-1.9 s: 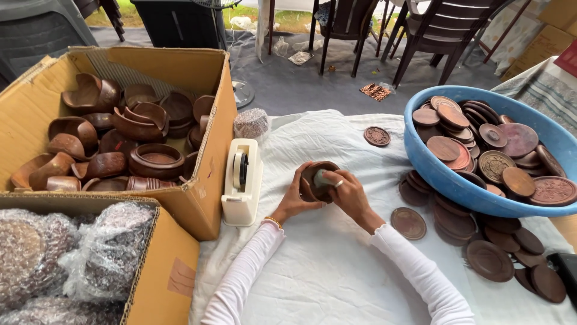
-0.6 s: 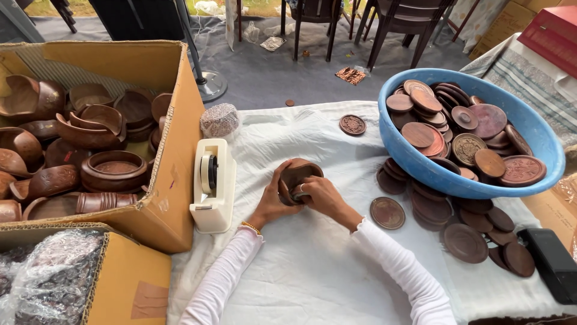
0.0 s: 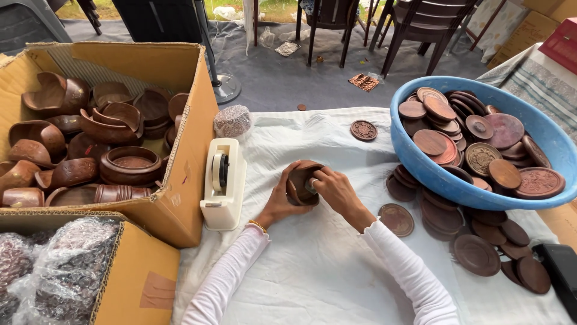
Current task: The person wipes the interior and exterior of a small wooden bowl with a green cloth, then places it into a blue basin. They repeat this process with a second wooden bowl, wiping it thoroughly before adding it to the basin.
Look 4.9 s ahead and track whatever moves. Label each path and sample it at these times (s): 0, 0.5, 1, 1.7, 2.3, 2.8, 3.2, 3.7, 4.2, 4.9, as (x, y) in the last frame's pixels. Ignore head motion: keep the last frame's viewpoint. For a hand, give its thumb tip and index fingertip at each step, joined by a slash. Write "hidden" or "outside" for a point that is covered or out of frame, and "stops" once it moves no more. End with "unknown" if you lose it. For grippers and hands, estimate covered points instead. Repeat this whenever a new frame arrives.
right hand: (320, 187)/(317, 184) (307, 196)/(301, 188) (313, 184)/(315, 175) (318, 187)/(316, 176) (318, 189)/(313, 176) (308, 196)/(303, 188) (316, 188)/(315, 177) (307, 198)/(302, 191) (318, 187)/(313, 177) (314, 188)/(310, 180)

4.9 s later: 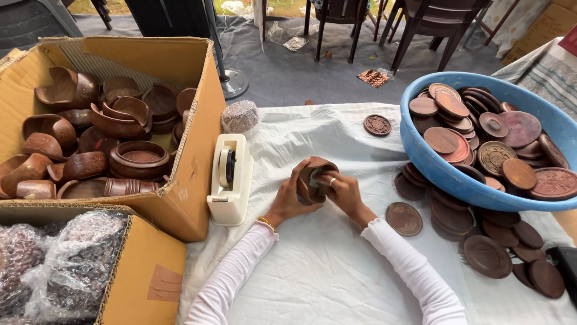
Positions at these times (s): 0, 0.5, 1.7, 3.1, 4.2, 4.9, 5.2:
green cloth: (316, 178) (312, 182) (313, 184) (316, 185) (315, 192) stops
right hand: (321, 185)/(318, 176) (318, 190)/(313, 181) (320, 196)/(313, 187) (313, 180)/(312, 174) (317, 198)/(315, 191) (324, 193)/(323, 191) (325, 198)/(327, 195)

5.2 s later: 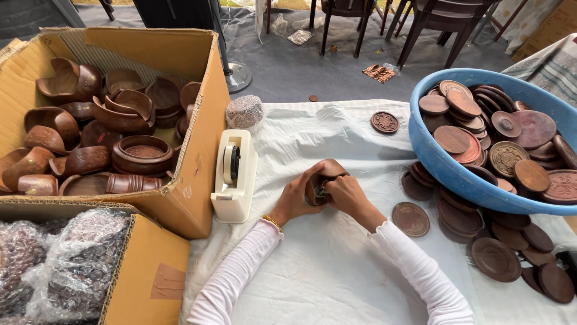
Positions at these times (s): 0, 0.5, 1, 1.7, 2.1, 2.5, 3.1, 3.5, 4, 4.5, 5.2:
small wooden bowl: (325, 182) (317, 174) (317, 174) (322, 177) (322, 179) (325, 180) (321, 177) stops
green cloth: (321, 191) (329, 183) (319, 173) (322, 173) (322, 172) (315, 177) (318, 186) (315, 177) (313, 177) (319, 187) (327, 174)
left hand: (325, 206)/(319, 161) (326, 199)/(307, 152) (325, 197)/(306, 151) (328, 199)/(314, 154) (327, 201)/(314, 155) (328, 203)/(315, 156) (326, 201)/(310, 153) stops
right hand: (330, 197)/(332, 193) (330, 177)/(326, 172) (329, 178)/(325, 170) (334, 179)/(330, 172) (333, 181)/(330, 174) (323, 189)/(319, 178) (320, 192)/(316, 181) (323, 188)/(320, 179) (323, 185)/(319, 178) (320, 193)/(315, 184) (331, 182)/(334, 176)

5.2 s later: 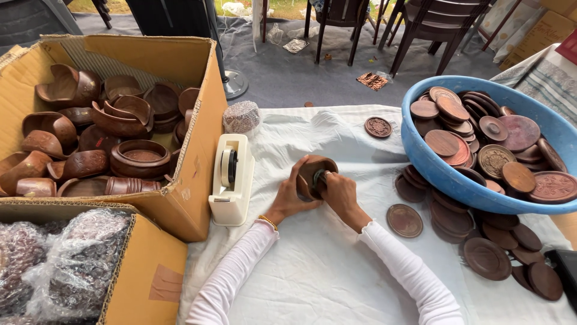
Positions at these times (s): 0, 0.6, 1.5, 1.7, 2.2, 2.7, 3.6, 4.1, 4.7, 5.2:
small wooden bowl: (316, 179) (302, 172) (306, 172) (303, 164) stops
green cloth: (320, 178) (355, 150) (326, 165) (327, 164) (328, 164) (351, 166) (369, 174) stops
large purplish wooden disc: (518, 133) (518, 133) (518, 133) (518, 133) (518, 133) (518, 133) (518, 133) (523, 119) (536, 138) (546, 153)
left hand: (321, 201)/(304, 155) (314, 197)/(307, 181) (288, 167)/(298, 169) (306, 181)/(301, 177) (296, 181)/(296, 163) (315, 195)/(306, 195) (315, 196)/(305, 197) stops
right hand: (325, 186)/(327, 180) (352, 148)/(357, 140) (326, 170)/(328, 158) (329, 168)/(331, 162) (331, 167)/(333, 154) (347, 167)/(354, 165) (493, 144)/(529, 146) (525, 115)/(536, 118) (523, 125)/(532, 125) (479, 127)/(479, 117)

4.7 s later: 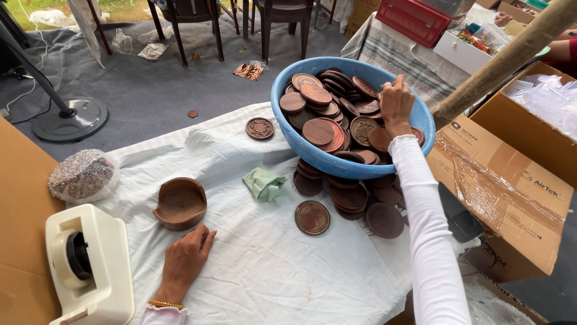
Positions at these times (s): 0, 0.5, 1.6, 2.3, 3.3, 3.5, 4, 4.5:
large purplish wooden disc: (390, 103) (402, 116) stops
dark round wooden coaster: hidden hidden hidden (349, 94) (356, 126) (370, 120) (372, 139) (353, 134)
light brown wooden coaster: hidden hidden hidden (337, 81) (346, 132) (354, 134) (360, 130) (339, 130)
right hand: (381, 87)/(387, 85) (350, 97)/(347, 88) (362, 89)/(365, 88) (361, 87)/(357, 83) (358, 124)/(354, 87) (369, 107)/(371, 95) (381, 105)/(393, 98) (354, 151)/(362, 118)

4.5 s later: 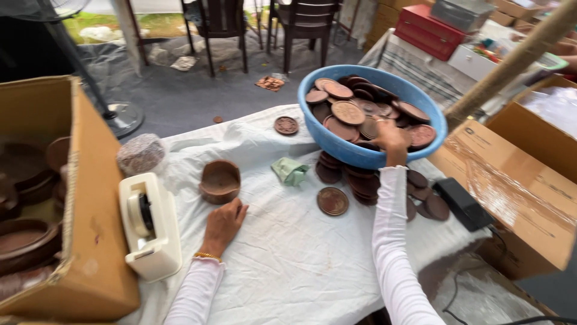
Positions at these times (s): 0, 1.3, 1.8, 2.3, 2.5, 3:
dark round wooden coaster: (371, 128) (221, 180) stops
dark round wooden coaster: hidden hidden hidden (394, 133) (407, 121) (367, 110)
right hand: (370, 143)/(379, 114) (257, 167)/(248, 162) (383, 132)/(402, 120) (398, 119)/(402, 116) (413, 111)/(420, 106) (370, 104)/(372, 92)

